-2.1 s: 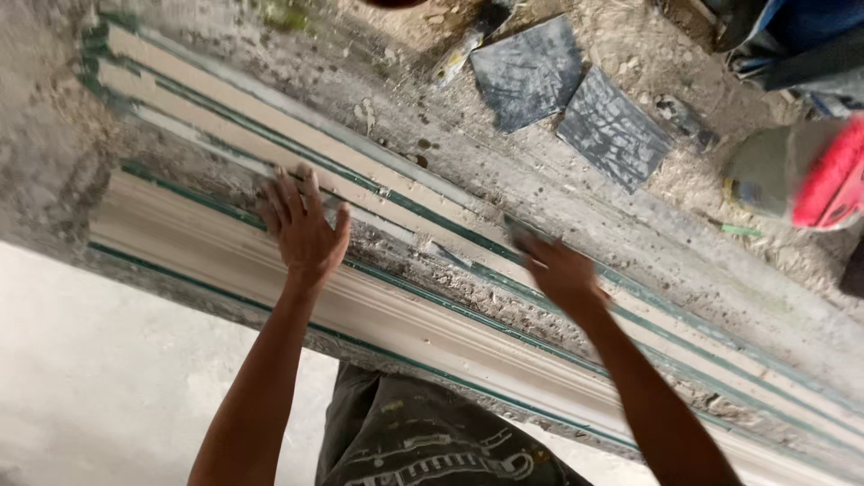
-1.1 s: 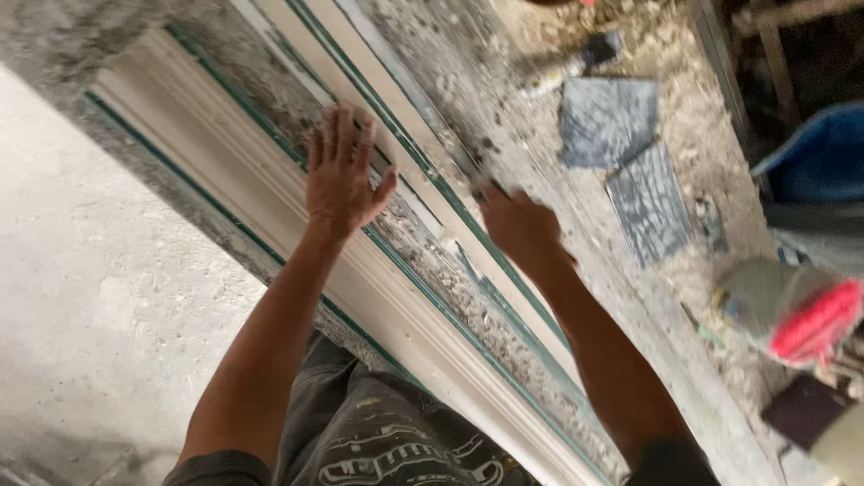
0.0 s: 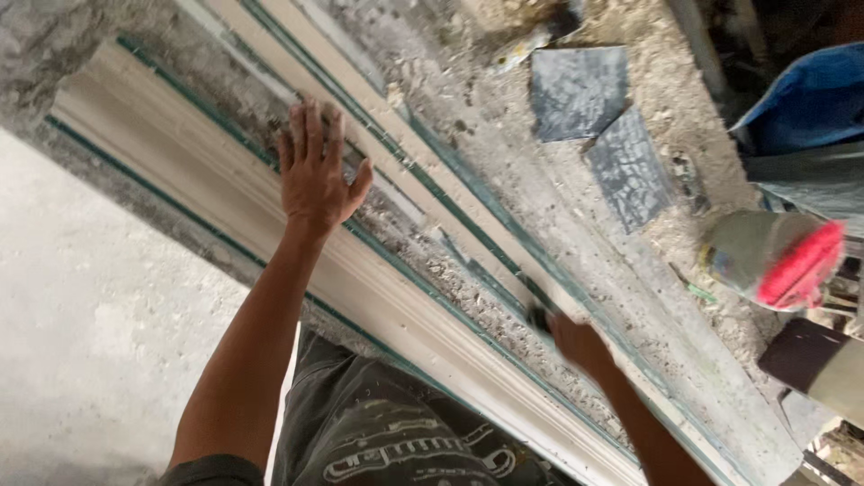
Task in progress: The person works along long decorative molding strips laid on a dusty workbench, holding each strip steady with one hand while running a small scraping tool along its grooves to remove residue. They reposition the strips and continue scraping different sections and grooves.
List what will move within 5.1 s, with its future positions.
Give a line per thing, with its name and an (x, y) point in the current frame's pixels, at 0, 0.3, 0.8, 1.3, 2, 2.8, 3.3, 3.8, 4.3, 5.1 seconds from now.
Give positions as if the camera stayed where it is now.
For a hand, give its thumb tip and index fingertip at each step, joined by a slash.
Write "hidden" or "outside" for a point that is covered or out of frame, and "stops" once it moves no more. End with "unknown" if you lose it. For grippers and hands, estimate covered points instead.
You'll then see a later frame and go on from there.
small scraper with red-tipped handle: (551, 327) (598, 288) (439, 113) (519, 296) (443, 215) (473, 262) (484, 278) (452, 236) (472, 266) (370, 157)
left hand: (365, 159)/(333, 109) (358, 148)/(324, 96) (356, 148)/(321, 97) (354, 139)/(322, 95) (345, 133)/(320, 94) (341, 140)/(320, 102) (351, 142)/(319, 90) (331, 95)/(280, 12) (328, 94)/(270, 9) (330, 94)/(278, 17)
right hand: (561, 316)/(560, 320) (589, 288)/(587, 273) (443, 128)/(427, 94) (498, 305)/(495, 274) (434, 230)/(425, 207) (454, 269)/(448, 236) (469, 284)/(454, 239) (436, 244)/(425, 209) (444, 269)/(443, 232) (351, 170)/(349, 145)

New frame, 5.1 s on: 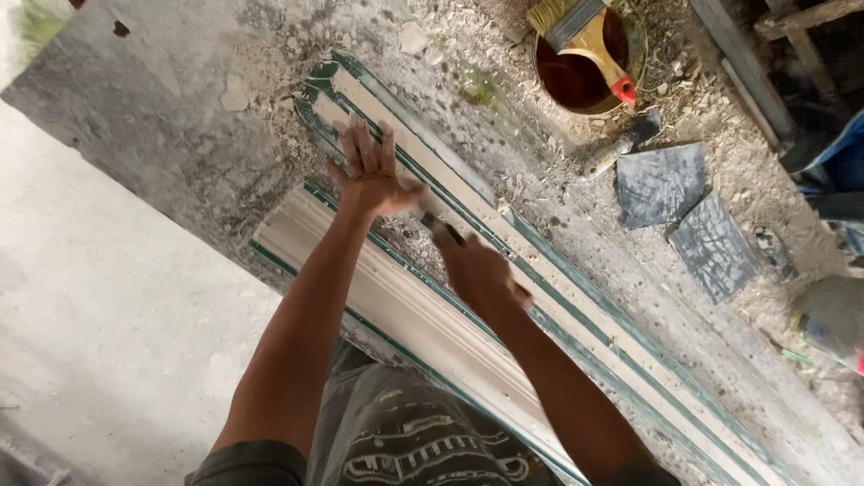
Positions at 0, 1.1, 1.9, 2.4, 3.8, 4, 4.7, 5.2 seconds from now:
small scraper with red-tipped handle: (462, 243) (478, 238) (415, 163) (494, 253) (553, 275) (484, 206) (416, 130) (408, 111)
left hand: (425, 189)/(382, 129) (391, 136)/(367, 94) (374, 120)/(370, 88) (363, 122)/(366, 85) (405, 177)/(347, 96) (409, 175)/(349, 95) (403, 184)/(362, 97) (414, 183)/(357, 92)
right hand: (446, 255)/(442, 232) (454, 237)/(454, 208) (396, 167)/(396, 147) (487, 258)/(492, 255) (536, 282)/(532, 255) (469, 211)/(463, 185) (407, 141)/(406, 120) (394, 124)/(398, 105)

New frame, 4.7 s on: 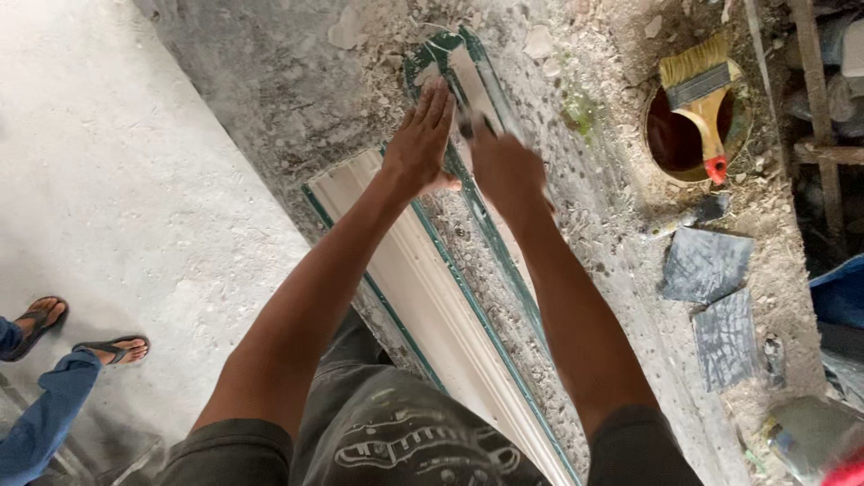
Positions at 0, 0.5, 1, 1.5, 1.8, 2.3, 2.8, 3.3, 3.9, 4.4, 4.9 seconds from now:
small scraper with red-tipped handle: (491, 143) (491, 122) (617, 343) (559, 220) (581, 271) (582, 264) (554, 213) (542, 165) (523, 128) (541, 148) (598, 333)
left hand: (456, 190)/(450, 92) (468, 192)/(451, 87) (505, 201)/(492, 101) (488, 201)/(480, 98) (491, 195)/(481, 95) (490, 201)/(472, 98) (499, 205)/(470, 97) (509, 206)/(479, 100) (508, 213)/(481, 107) (504, 219)/(481, 114) (491, 215)/(467, 117)
right hand: (479, 151)/(483, 129) (474, 131)/(482, 112) (602, 337)/(610, 315) (544, 219)/(550, 202) (562, 267)/(565, 242) (557, 249)/(563, 219) (537, 203)/(539, 181) (520, 155)/(526, 133) (506, 125)/(510, 113) (526, 129)/(529, 137) (593, 342)/(593, 323)

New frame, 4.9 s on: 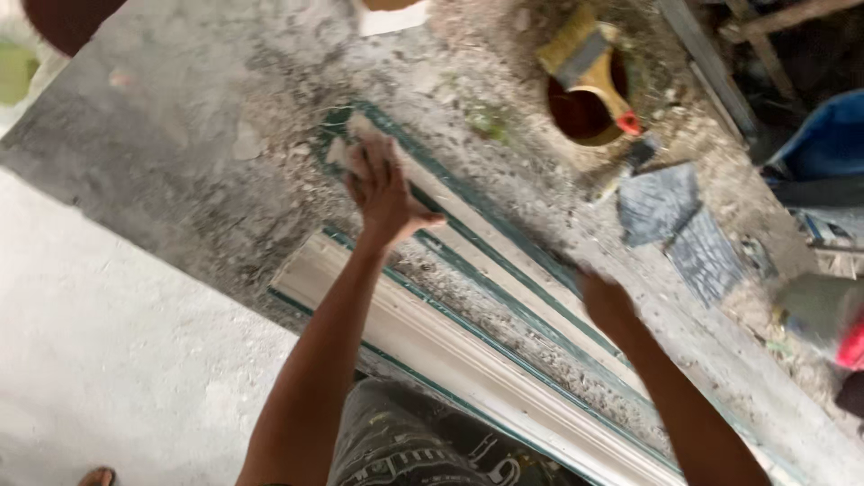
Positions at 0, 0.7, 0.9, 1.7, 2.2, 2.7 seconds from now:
small scraper with red-tipped handle: (589, 281) (551, 273) (479, 239) (609, 390) (609, 365) (547, 301)
left hand: (445, 218)/(385, 141) (398, 223)/(333, 132) (380, 216)/(314, 131) (336, 265)/(308, 248) (359, 268)/(313, 241) (375, 257)/(327, 230)
right hand: (588, 290)/(581, 273) (542, 279)/(513, 251) (450, 228)/(444, 191) (604, 390)/(595, 367) (602, 371)/(589, 346) (543, 312)/(524, 286)

